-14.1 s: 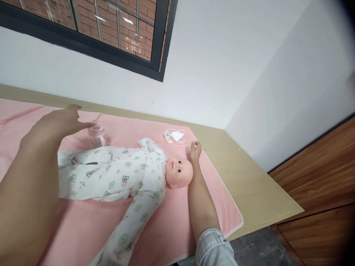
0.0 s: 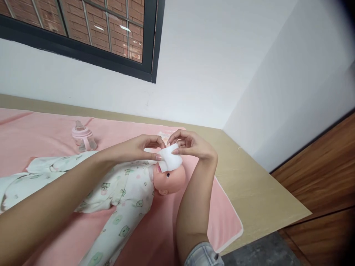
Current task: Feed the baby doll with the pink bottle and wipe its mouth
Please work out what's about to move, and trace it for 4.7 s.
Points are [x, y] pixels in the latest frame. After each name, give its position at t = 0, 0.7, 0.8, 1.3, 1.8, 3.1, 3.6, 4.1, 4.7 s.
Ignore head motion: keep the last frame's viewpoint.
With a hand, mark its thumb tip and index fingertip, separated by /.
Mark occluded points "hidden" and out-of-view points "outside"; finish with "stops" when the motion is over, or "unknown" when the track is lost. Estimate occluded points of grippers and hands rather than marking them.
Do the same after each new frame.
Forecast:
white folded wipe: [169, 159] [153, 149] [150, 149] [145, 164] [149, 172] [149, 169] [151, 166] [154, 165] [156, 169]
left hand: [163, 158]/[165, 153] [154, 151]/[156, 147] [153, 146]/[155, 144] [148, 161]/[142, 163] [149, 170]/[143, 169] [149, 167]/[145, 168] [152, 164]/[155, 165] [154, 162]/[159, 161] [157, 166]/[162, 167]
right hand: [174, 152]/[170, 144] [156, 145]/[153, 130] [153, 145]/[151, 125] [176, 135]/[175, 130] [172, 148]/[173, 146] stops

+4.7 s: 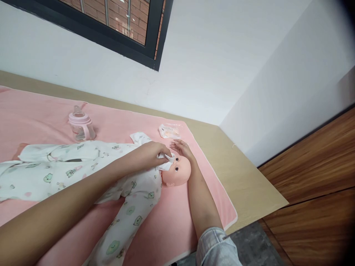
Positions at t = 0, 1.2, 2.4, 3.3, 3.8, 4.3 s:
white folded wipe: [166, 162] [163, 164] [164, 158] [168, 160] [167, 158] [150, 137]
left hand: [168, 160]/[171, 161] [163, 163]/[161, 166] [163, 157]/[166, 157] [167, 158]/[171, 162] [167, 155]/[170, 159] [153, 139]/[159, 142]
right hand: [175, 143]/[175, 141] [175, 143]/[175, 141] [175, 143]/[175, 141] [175, 143]/[175, 141] [176, 143]/[174, 141] [182, 134]/[179, 136]

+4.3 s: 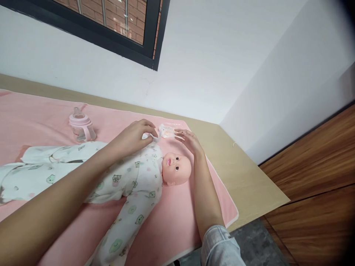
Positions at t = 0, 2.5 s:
white folded wipe: [151, 137] [171, 131]
left hand: [153, 139]/[159, 142] [91, 125]/[81, 120]
right hand: [182, 134]/[180, 135] [182, 141]/[187, 139]

